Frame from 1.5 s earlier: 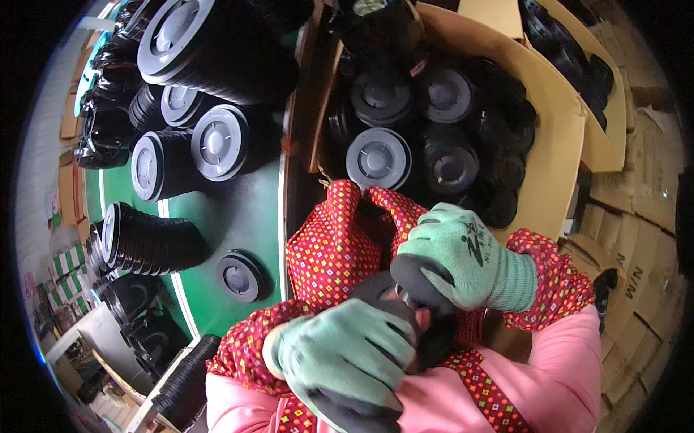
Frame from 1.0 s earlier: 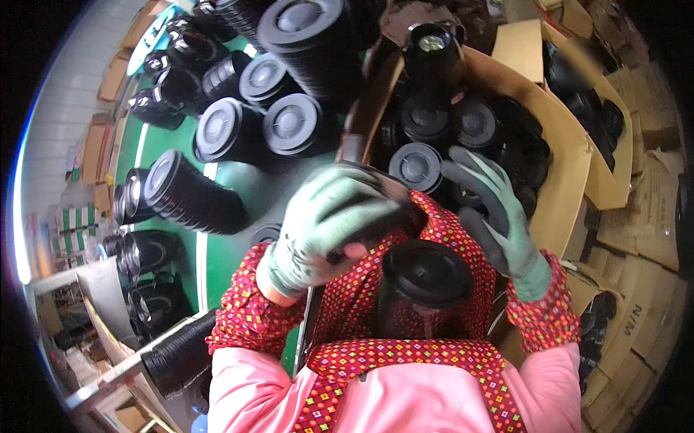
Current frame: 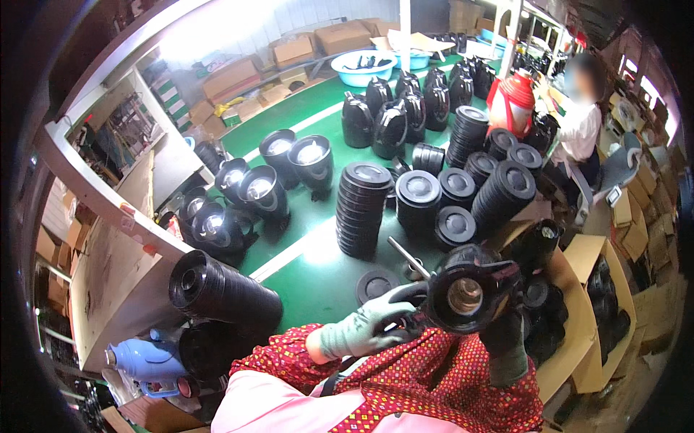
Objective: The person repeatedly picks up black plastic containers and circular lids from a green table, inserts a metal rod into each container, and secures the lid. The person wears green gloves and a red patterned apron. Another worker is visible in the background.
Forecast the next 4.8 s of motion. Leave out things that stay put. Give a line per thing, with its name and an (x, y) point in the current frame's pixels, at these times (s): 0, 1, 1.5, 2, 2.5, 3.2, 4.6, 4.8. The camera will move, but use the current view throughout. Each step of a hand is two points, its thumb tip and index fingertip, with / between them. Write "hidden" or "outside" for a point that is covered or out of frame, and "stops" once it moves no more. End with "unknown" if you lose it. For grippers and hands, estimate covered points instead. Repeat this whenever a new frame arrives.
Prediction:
black plastic jug: (472, 290) (356, 137) stops
black plastic jug: (312, 162) (312, 162) (312, 162) (323, 157) (312, 126) (413, 288) (319, 209) (333, 240)
round black lid: (367, 174) (367, 174) (367, 174) (367, 174) (367, 174) (367, 174) (387, 189) (400, 196)
left hand: (410, 339)/(421, 318) (365, 145)/(362, 157) (290, 158)/(281, 154) (322, 152)/(302, 146) (317, 152)/(312, 133) (334, 279)/(320, 237) (350, 226)/(344, 206) (355, 252)/(353, 229)
right hand: (506, 297)/(497, 279) (438, 302)/(436, 293) (432, 303)/(429, 295) (436, 302)/(433, 295) (429, 296)/(428, 283) (472, 299)/(459, 285) (367, 206)/(371, 171) (383, 208)/(399, 162)

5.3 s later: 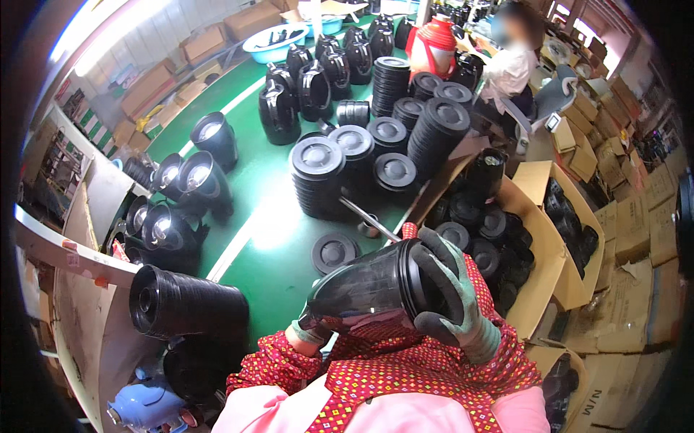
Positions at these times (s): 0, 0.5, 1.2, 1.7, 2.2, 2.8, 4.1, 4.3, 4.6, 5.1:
metal T-handle tool: (369, 221) (369, 221) (369, 221) (369, 221) (369, 221) (369, 221) (475, 260) (473, 268) (473, 257) (472, 263)
black plastic jug: (363, 292) (411, 308) (434, 315) (438, 318) (418, 334) (467, 316) (473, 256) stops
round black lid: (421, 284) (471, 298) (501, 316) (477, 324) (481, 350) (489, 268) (461, 271) (456, 277) (462, 262) (480, 285)
left hand: (353, 280)/(372, 267) (369, 293)/(369, 266) (384, 297)/(385, 272) (401, 307)/(425, 285) (403, 319)/(412, 303) (381, 313)/(408, 281) (509, 296)/(518, 264) (509, 306)/(522, 281) (511, 296)/(503, 295) (472, 291)/(474, 249)
right hand: (408, 327)/(414, 249) (467, 264)/(440, 263) (503, 315)/(474, 276) (484, 296)/(460, 279) (455, 404)/(470, 353) (481, 282)/(462, 265) (458, 261)/(450, 251) (455, 263)/(447, 252) (454, 274)/(450, 258) (463, 287)/(460, 255)

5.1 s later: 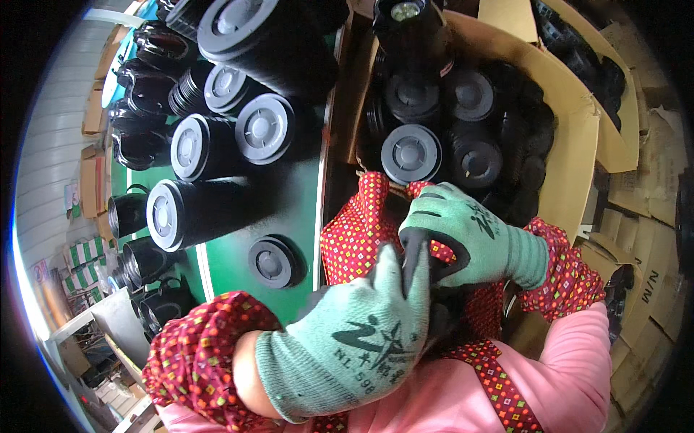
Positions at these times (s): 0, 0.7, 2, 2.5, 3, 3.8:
metal T-handle tool: (418, 265) (417, 265) (290, 185) (283, 195) (276, 207) (276, 207)
black plastic jug: (442, 323) (442, 323) (409, 308) (193, 282) (147, 193) (135, 192)
black plastic jug: (129, 213) (129, 213) (129, 213) (129, 213) (129, 213) (100, 194)
round black lid: (439, 303) (419, 313) (435, 272) hidden hidden hidden
left hand: (419, 327)/(412, 242) (379, 266)/(387, 243) (289, 202)/(269, 191) (216, 344)/(204, 324) (159, 185)/(166, 187) (114, 197)/(103, 196)
right hand: (421, 288)/(404, 234) (431, 297)/(440, 231) (439, 316)/(437, 254) (309, 205)/(271, 204) (316, 231)/(315, 230) (308, 234)/(310, 232)

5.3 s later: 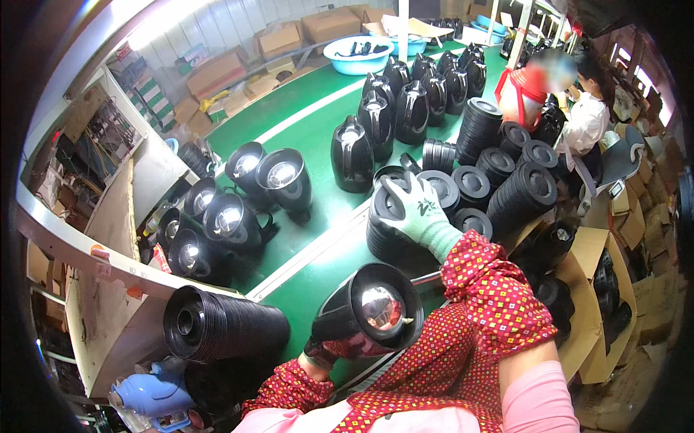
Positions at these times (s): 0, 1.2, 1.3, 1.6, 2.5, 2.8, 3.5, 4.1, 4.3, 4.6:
metal T-handle tool: (425, 280) (425, 280) (425, 280) (425, 280) (425, 280) (425, 280) (425, 280) (458, 276) (515, 309) (522, 317)
black plastic jug: (363, 314) (450, 379) (457, 384) (469, 383) (474, 384) (487, 370) (507, 371) (499, 381) stops
round black lid: (396, 201) (515, 396) (519, 405) (535, 387) (524, 406) (524, 384) (565, 351) (514, 357) (519, 356) (524, 356)
left hand: (383, 336)/(389, 299) (419, 351)/(427, 332) (428, 356)/(435, 333) (437, 356)/(445, 337) (453, 383)/(470, 349) (444, 314)/(463, 316) (451, 383)/(459, 348) (432, 287)/(447, 268) (482, 329)/(506, 298) (538, 384)/(552, 357)
right hand: (378, 224)/(386, 178) (504, 399)/(536, 333) (508, 411)/(535, 341) (521, 392)/(512, 344) outside/(536, 368) (531, 372)/(524, 341) (562, 352)/(547, 326) (508, 334)/(512, 313) (521, 318)/(528, 291) (521, 331)/(508, 322)

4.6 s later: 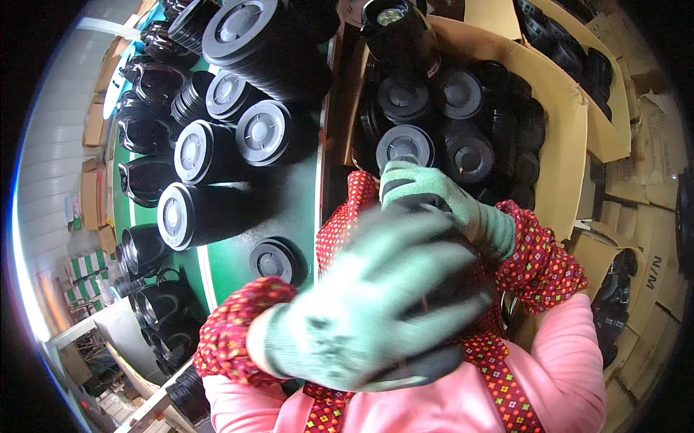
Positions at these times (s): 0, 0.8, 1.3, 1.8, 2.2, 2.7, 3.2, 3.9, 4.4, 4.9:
metal T-handle tool: (364, 230) (431, 243) (406, 251) (398, 230) (274, 202) (272, 207) (269, 213) stops
black plastic jug: (406, 318) (406, 318) (406, 318) (406, 318) (404, 304) (240, 260) (101, 188) (124, 177) stops
black plastic jug: (145, 249) (145, 249) (145, 249) (145, 249) (145, 249) (145, 249) (145, 249) (139, 227) (156, 262) (273, 307)
round black lid: (420, 282) (448, 274) (398, 289) (406, 286) (432, 263) hidden hidden hidden hidden hidden
left hand: (449, 353)/(469, 284) (429, 358)/(434, 267) (385, 236)/(393, 218) (367, 200)/(367, 180) (284, 214)/(264, 201) (264, 339)/(235, 316) (113, 175)/(120, 176) (148, 209)/(126, 219) (184, 280)/(162, 277) (219, 342)/(183, 305)
right hand: (404, 228)/(383, 216) (431, 279)/(413, 232) (436, 293)/(421, 218) (439, 311)/(436, 237) (445, 295)/(441, 238) (310, 156)/(278, 167) (319, 270)/(305, 247) (323, 268)/(311, 251) (264, 272)/(238, 235) (280, 281)/(274, 255)

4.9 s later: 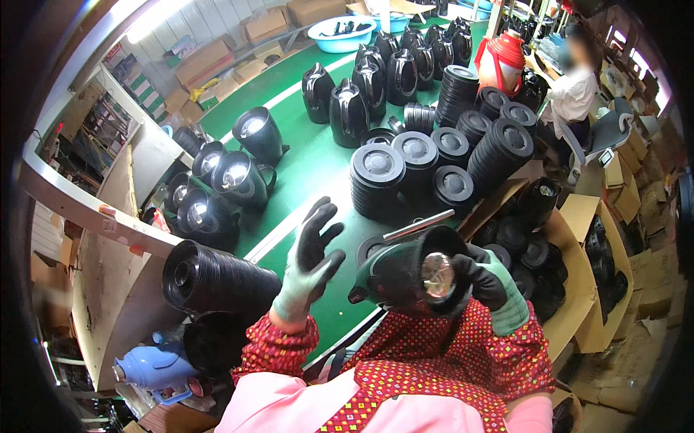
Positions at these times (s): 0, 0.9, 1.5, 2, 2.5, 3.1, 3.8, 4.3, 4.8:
metal T-handle tool: (419, 226) (419, 226) (419, 226) (419, 226) (419, 226) (419, 226) (416, 223) (505, 259) (515, 288)
black plastic jug: (414, 275) (362, 265) (403, 290) (449, 309) (477, 336) (465, 333) (465, 340) (501, 318) (501, 318)
round black lid: (377, 165) (386, 179) (462, 285) (542, 307) (541, 358) (541, 357) (484, 304) (507, 302) (493, 299)
left hand: (350, 264)/(336, 213) (380, 282)/(376, 251) (394, 279)/(416, 265) (416, 278)/(421, 242) (423, 284)/(435, 265) (449, 315)/(457, 300) (386, 245)/(406, 209) (469, 287)/(492, 246) (533, 337)/(539, 322)
right hand: (455, 260)/(441, 247) (380, 208)/(386, 159) (442, 332)/(460, 258) (531, 312)/(526, 264) (485, 393)/(529, 319) (495, 381)/(527, 328) (461, 296)/(452, 290) (500, 262)/(498, 235) (499, 287)/(490, 277)

